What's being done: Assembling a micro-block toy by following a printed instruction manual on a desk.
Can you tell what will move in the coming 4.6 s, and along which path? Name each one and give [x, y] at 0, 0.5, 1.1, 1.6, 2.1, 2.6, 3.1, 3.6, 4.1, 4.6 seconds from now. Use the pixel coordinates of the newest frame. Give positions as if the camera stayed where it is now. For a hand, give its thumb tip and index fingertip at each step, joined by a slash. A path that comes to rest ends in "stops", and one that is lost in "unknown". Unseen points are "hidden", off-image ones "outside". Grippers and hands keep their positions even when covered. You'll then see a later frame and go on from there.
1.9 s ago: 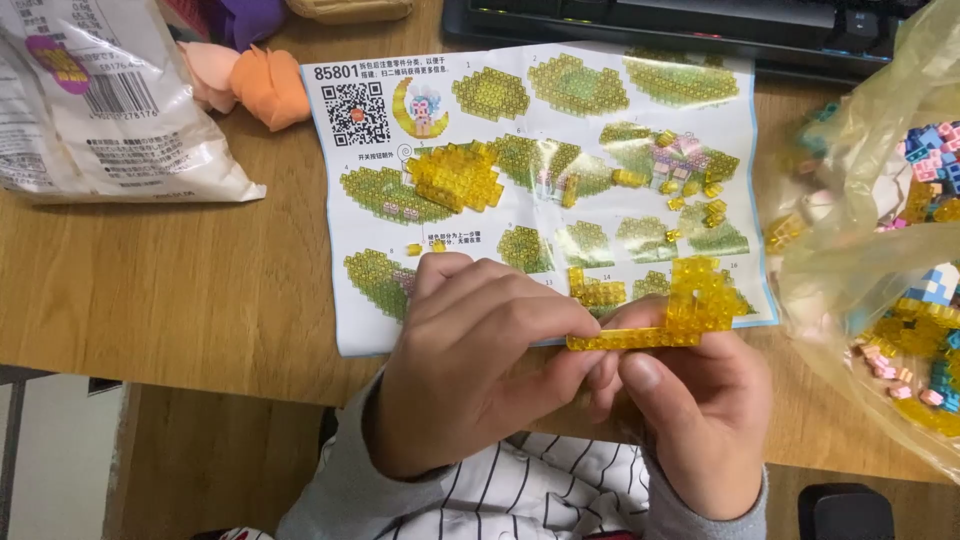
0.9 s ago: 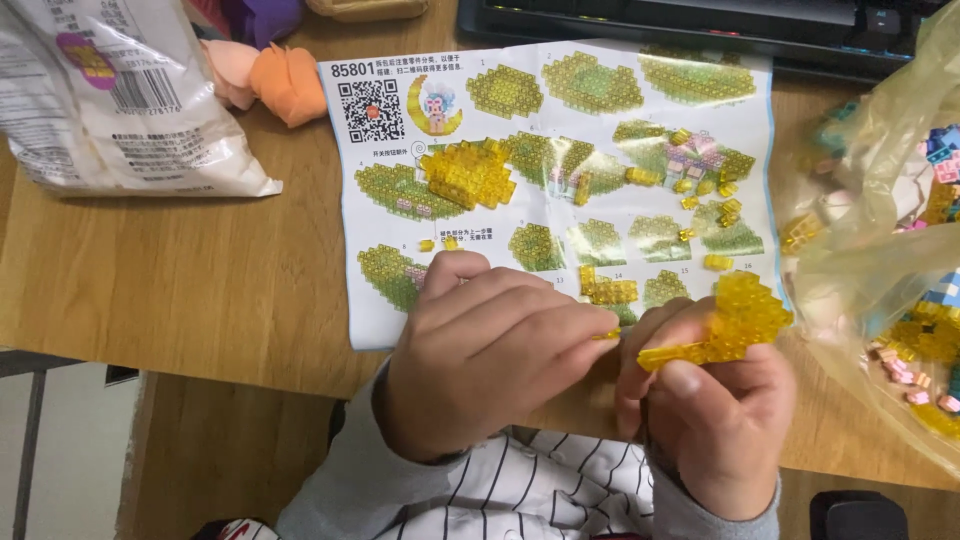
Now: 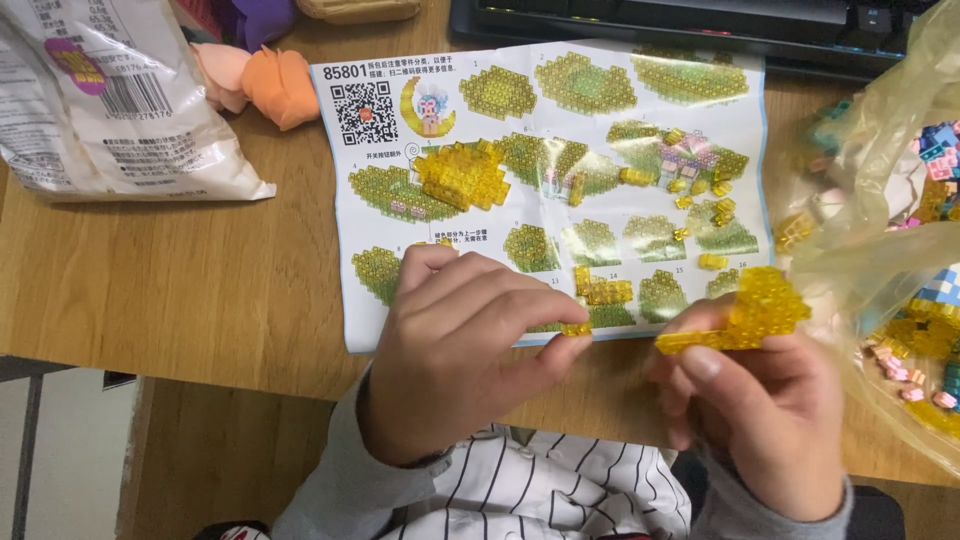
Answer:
yellow block assembly with long arm: [750, 315] [788, 390] [705, 376] [701, 349] [702, 337] [683, 310] [669, 318] [697, 292] [683, 289] [683, 289]
tiny translucent yellow brick: [569, 330] [614, 405] hidden hidden hidden hidden [592, 352] stops
tiny translucent yellow brick: [583, 328] [630, 404] hidden hidden hidden hidden [604, 351] stops
small translucent yellow brick: [713, 262] [713, 262] [713, 262] [708, 259] [728, 292] [740, 210] stops
left hand: [591, 317]/[570, 324] [618, 383]/[614, 398] [612, 442]/[604, 428] [615, 414]/[591, 406] [615, 399]/[587, 400] [591, 349]/[594, 370] [605, 347]/[595, 344] [607, 359]/[584, 345] [609, 363]/[593, 344] [600, 360]/[592, 345]
right hand: [691, 355]/[676, 340] [707, 419]/[700, 398] [645, 431]/[625, 391] [728, 274]/[727, 249] [736, 298]/[747, 273] [739, 291]/[778, 253] [646, 343]/[648, 320] [683, 324]/[679, 299] [631, 356]/[624, 336] [627, 361]/[623, 340]

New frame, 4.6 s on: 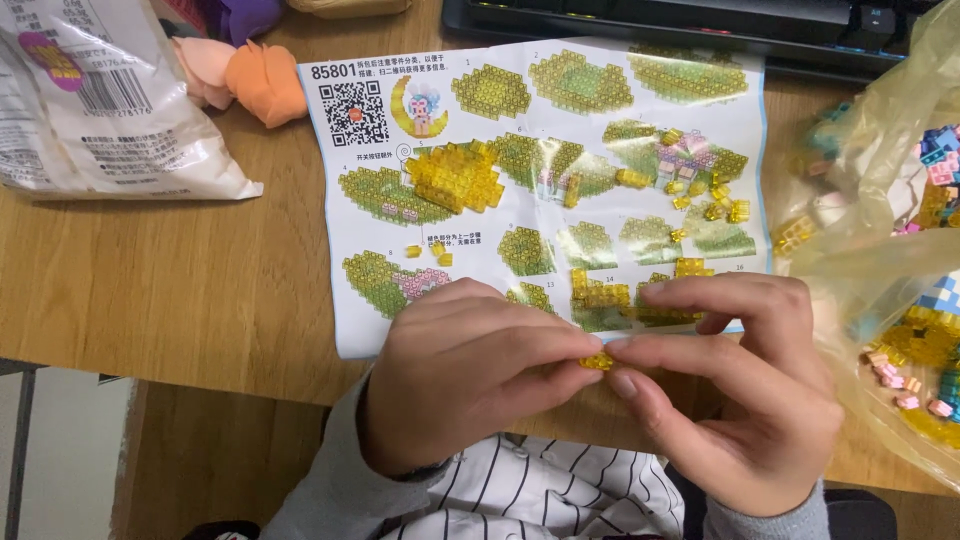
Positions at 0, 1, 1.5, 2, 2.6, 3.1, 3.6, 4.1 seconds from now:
yellow block assembly with long arm: [682, 294] [682, 294] [682, 294] [682, 294] [682, 294] [682, 294] [695, 285] [669, 273]
tiny translucent yellow brick: [590, 361] [592, 342] [596, 342] [585, 345] [568, 344] [553, 304] stops
tiny translucent yellow brick: [605, 361] [607, 345] [609, 345] [598, 345] [607, 359] [643, 336] [687, 344] [635, 344]
small stepped yellow block plate: [600, 294] [600, 294] [600, 294] [600, 294] [600, 294] [600, 294] [600, 294] [590, 277]
left hand: [595, 366]/[587, 350] [591, 340]/[583, 335] [588, 342]/[585, 335] [577, 335]/[573, 334] [557, 328]/[555, 344] [547, 295]/[540, 310] stops
right hand: [623, 366]/[619, 344] [630, 340]/[621, 331] [619, 344]/[619, 327] [603, 345]/[608, 328] [606, 359]/[621, 341] [636, 328]/[655, 328] [690, 337]/[693, 329] [643, 345]/[639, 326]

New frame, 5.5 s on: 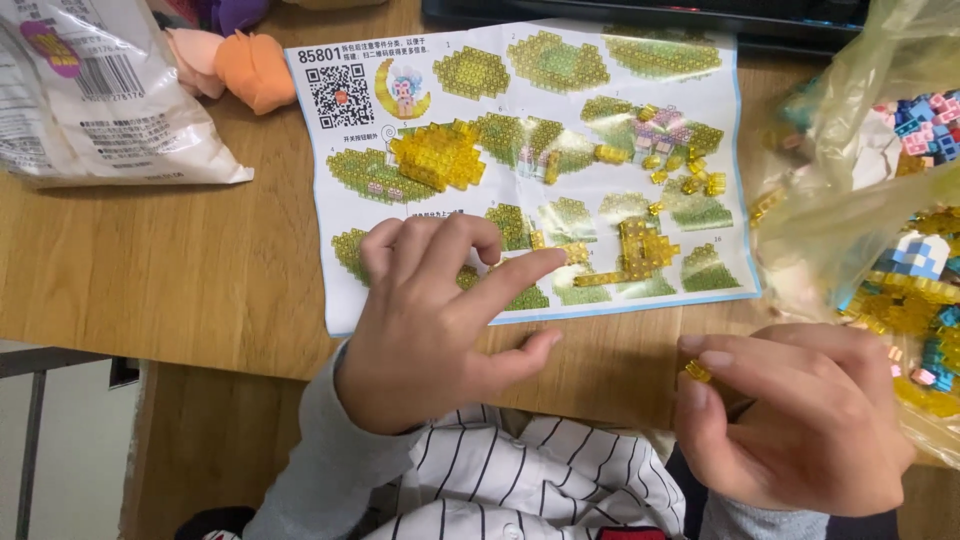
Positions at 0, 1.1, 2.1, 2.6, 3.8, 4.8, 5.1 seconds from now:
tiny translucent yellow brick: [698, 370] [714, 363] [945, 390] [942, 371] [871, 364] stops
small stepped yellow block plate: [561, 251] [531, 237] stops
left hand: [554, 322]/[552, 264] [525, 292]/[510, 269] [710, 351]/[703, 324] [814, 347]/[875, 352] [794, 360]/[783, 377] [805, 361]/[790, 375] [802, 361]/[792, 376]
right hand: [703, 361]/[722, 354] [721, 350]/[739, 343] [946, 377]/outside [929, 367]/[942, 363] [879, 370]/[901, 348] [887, 340]/[902, 321] [882, 330]/[909, 318]

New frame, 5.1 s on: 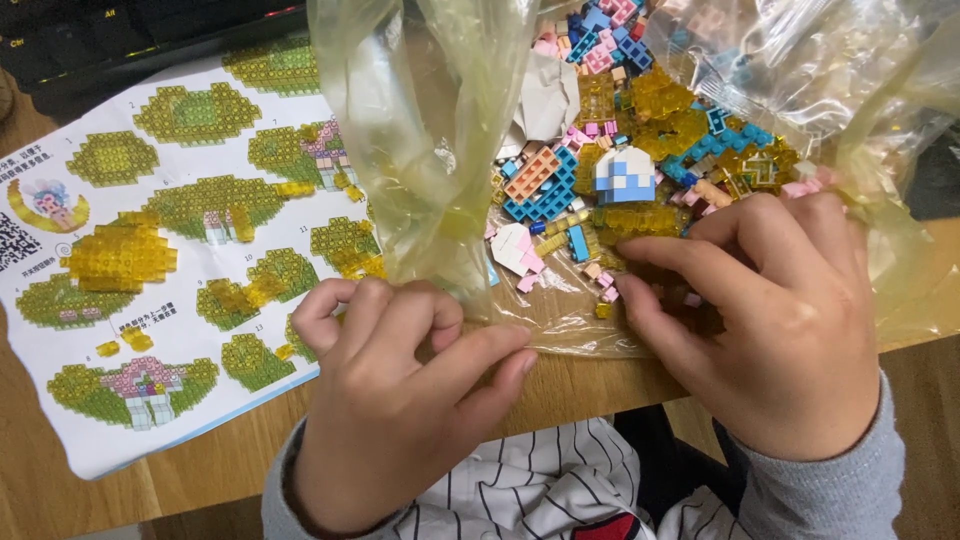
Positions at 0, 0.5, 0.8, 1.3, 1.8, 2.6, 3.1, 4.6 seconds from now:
small translucent yellow block piece: hidden hidden [577, 326] [553, 361] [553, 359] [555, 363] [540, 372] [551, 379]
left hand: [524, 332]/[508, 356] [523, 335]/[511, 357] [535, 363]/[531, 320] [525, 350]/[531, 343] [530, 367]/[527, 351] [536, 381]/[525, 346] [548, 396]/[519, 366] [525, 379]/[524, 369]
right hand: [622, 260]/[633, 242] [620, 264]/[630, 250] [589, 320]/[599, 306] [555, 352]/[567, 333] [553, 350]/[566, 323] [556, 369]/[554, 320] [567, 361]/[549, 343] [550, 368]/[564, 364]

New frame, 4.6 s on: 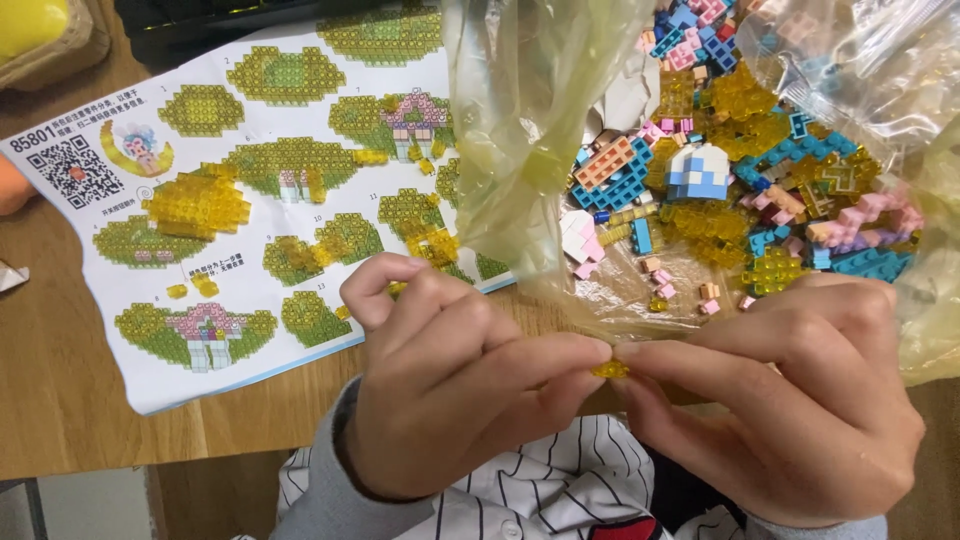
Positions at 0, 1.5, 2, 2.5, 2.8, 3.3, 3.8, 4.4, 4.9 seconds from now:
small translucent yellow block piece: [610, 369] [625, 387] [614, 380] [618, 386] [683, 327] [771, 330] stops
left hand: [591, 364]/[594, 353] [613, 397]/[616, 365] [603, 387]/[606, 362] [587, 382]/[610, 368] [613, 389]/[596, 361] [646, 360]/[654, 361] [666, 327]/[676, 355] [657, 340]/[662, 364] [657, 344]/[664, 366]
right hand: [616, 356]/[631, 353] [634, 401]/[635, 367] [627, 391]/[628, 357] [630, 394]/[632, 361] [695, 347]/[700, 307] [841, 347]/[820, 312] [803, 354]/[803, 320] [825, 326]/[819, 294] [810, 343]/[805, 315]

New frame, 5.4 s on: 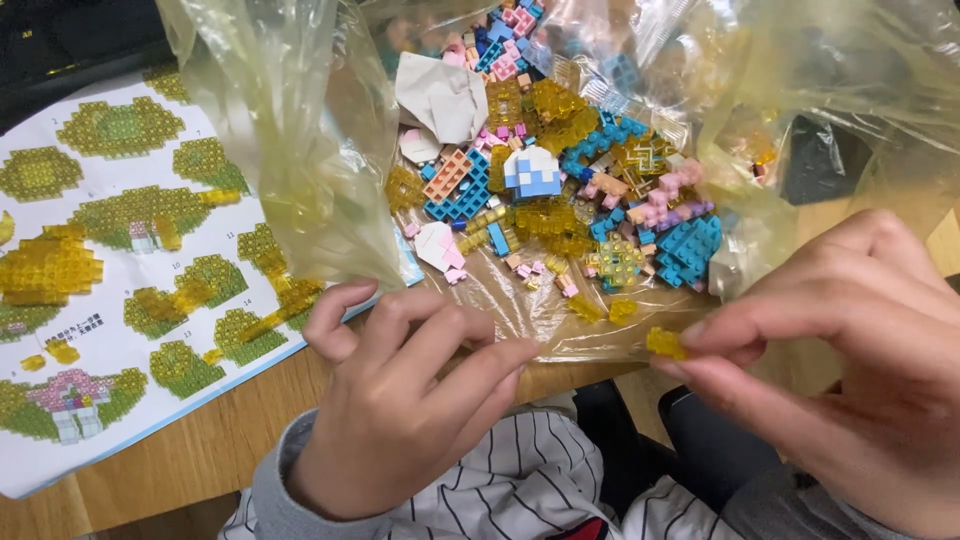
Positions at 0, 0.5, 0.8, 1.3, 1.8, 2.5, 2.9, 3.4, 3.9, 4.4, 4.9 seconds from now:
small translucent yellow block piece: [666, 343] [578, 382] [535, 381] [537, 383] [536, 384] [512, 308] [514, 291] stops
small translucent yellow brick: hidden hidden hidden hidden hidden hidden hidden [612, 313] [641, 360] [564, 327] [506, 363]
translucent yellow block cluster: [617, 264] [617, 264] [617, 264] [617, 264] [617, 264] [617, 264] [609, 237] stops
left hand: [518, 345]/[518, 360] [521, 391]/[521, 340] [503, 375]/[516, 360] [504, 382]/[514, 362] [500, 381]/[513, 365] [501, 307]/[489, 315] [512, 313]/[489, 323] [513, 317]/[492, 325] [509, 322]/[491, 337] [516, 346]/[513, 321] [496, 361]/[489, 348]
right hand: [663, 372]/[695, 334] [571, 406]/[600, 367] [526, 401]/[556, 367] [524, 397]/[548, 362] [530, 392]/[551, 362] [650, 289]/[668, 267] [644, 278]/[642, 263] [622, 321]/[618, 280] [658, 363]/[640, 321] [583, 326]/[577, 297] [535, 349]/[508, 316]

